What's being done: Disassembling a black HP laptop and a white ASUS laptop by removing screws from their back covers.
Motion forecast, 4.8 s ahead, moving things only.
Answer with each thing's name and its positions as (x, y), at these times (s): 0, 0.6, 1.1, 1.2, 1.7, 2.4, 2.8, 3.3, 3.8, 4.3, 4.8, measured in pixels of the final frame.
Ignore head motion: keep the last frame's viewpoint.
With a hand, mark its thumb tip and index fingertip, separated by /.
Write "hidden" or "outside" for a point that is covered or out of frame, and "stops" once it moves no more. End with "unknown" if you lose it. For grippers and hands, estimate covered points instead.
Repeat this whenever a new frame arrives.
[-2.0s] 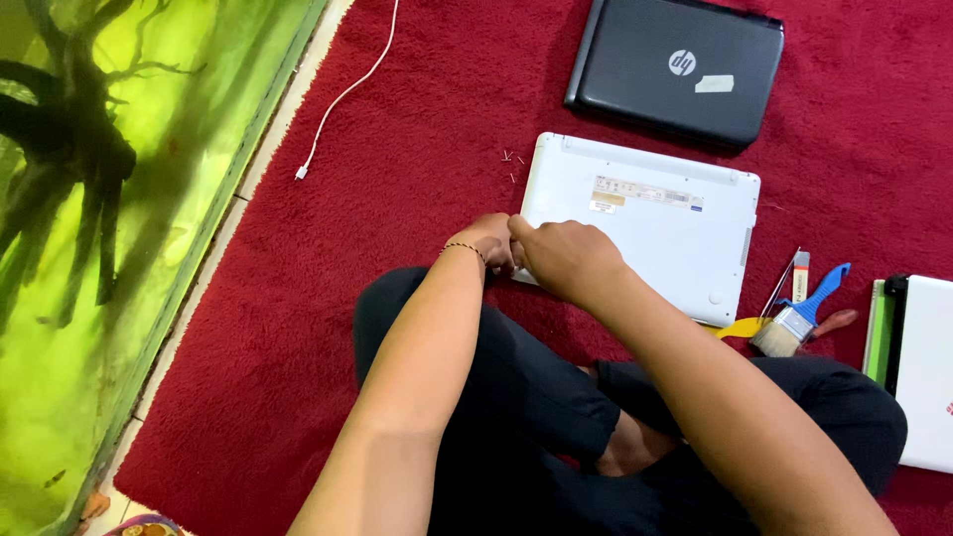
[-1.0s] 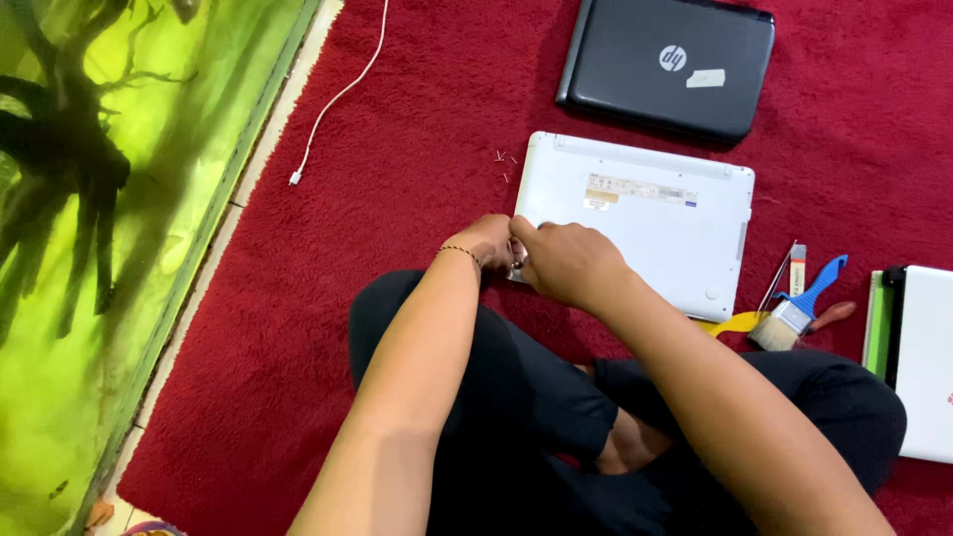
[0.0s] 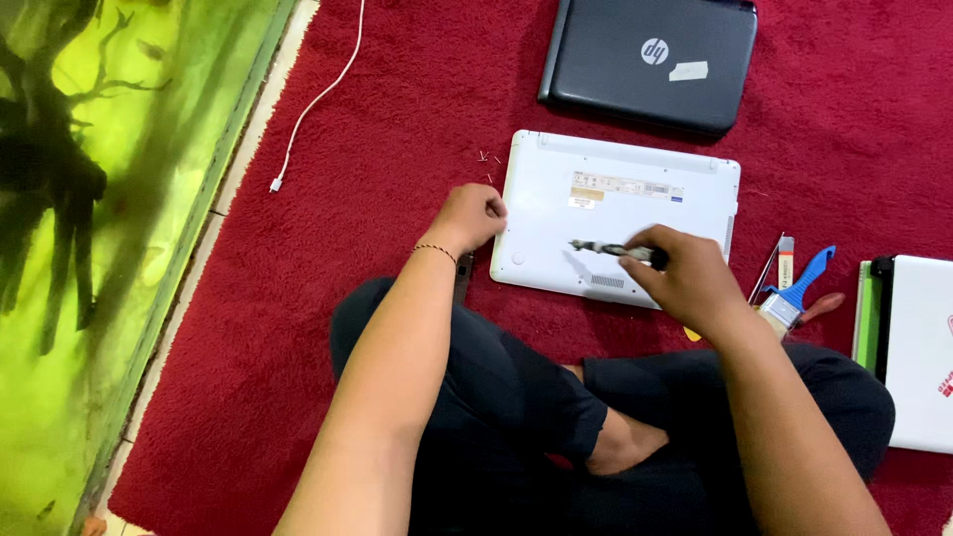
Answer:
black and silver screwdriver: (619, 250) (632, 283) (624, 281) (616, 281) (607, 282) (594, 283) stops
left hand: (503, 222)/(504, 217) (480, 190)/(481, 191) (534, 210)/(537, 196) (558, 242)/(565, 221) (560, 279)/(577, 251) (569, 287)/(584, 234) (573, 283)/(586, 229) (573, 285)/(586, 231) (574, 285)/(584, 233) (575, 283)/(585, 232) (575, 286)/(583, 260)
right hand: (629, 260)/(630, 247) (644, 288)/(654, 279) (635, 282)/(645, 278) (622, 282)/(630, 281) (613, 291)/(591, 285) (608, 285)/(602, 277) (605, 283)/(589, 238) (619, 289)/(591, 253) (613, 287)/(593, 253) (607, 273)/(600, 249) (610, 278)/(613, 258)

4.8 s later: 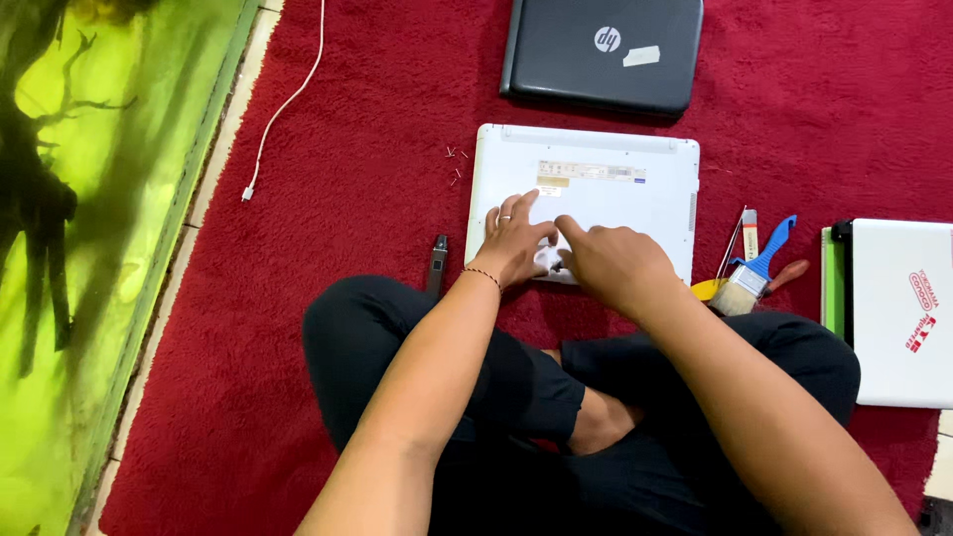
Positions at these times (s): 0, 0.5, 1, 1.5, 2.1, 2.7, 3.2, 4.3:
black and silver screwdriver: (560, 264) (561, 262) (566, 262) (591, 251) (654, 266) (641, 270) hidden (625, 257)
left hand: (545, 271)/(551, 246) (546, 269)/(556, 255) (547, 271)/(557, 260) (551, 264)/(554, 258) (450, 182)/(446, 177) (530, 189)/(532, 171) (587, 269)/(596, 248) (630, 274)/(628, 251)
right hand: (570, 257)/(572, 238) (568, 257)/(570, 240) (579, 271)/(576, 244) (602, 253)/(604, 236) (672, 275)/(677, 262) (651, 277)/(658, 269) (629, 280)/(615, 274) (619, 267)/(622, 232)

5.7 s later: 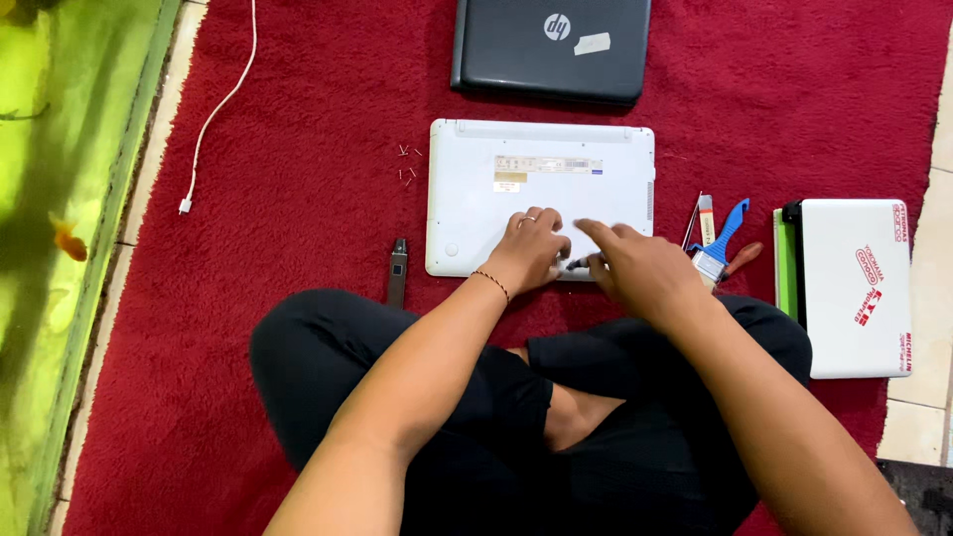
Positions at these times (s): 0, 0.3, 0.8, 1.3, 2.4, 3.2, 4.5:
black and silver screwdriver: (585, 262) (588, 262) (589, 266) (619, 254) (675, 269) (666, 270) (673, 266)
left hand: (555, 273)/(560, 259) (557, 275)/(567, 262) (560, 274)/(565, 263) (560, 254)/(562, 250) (435, 148)/(423, 127) (646, 286)/(649, 266) (635, 280)/(644, 263)
right hand: (598, 262)/(585, 222) (601, 268)/(585, 235) (602, 267)/(601, 251) (632, 258)/(639, 245) (676, 272)/(685, 263) (685, 269)/(687, 250) (691, 272)/(684, 237)

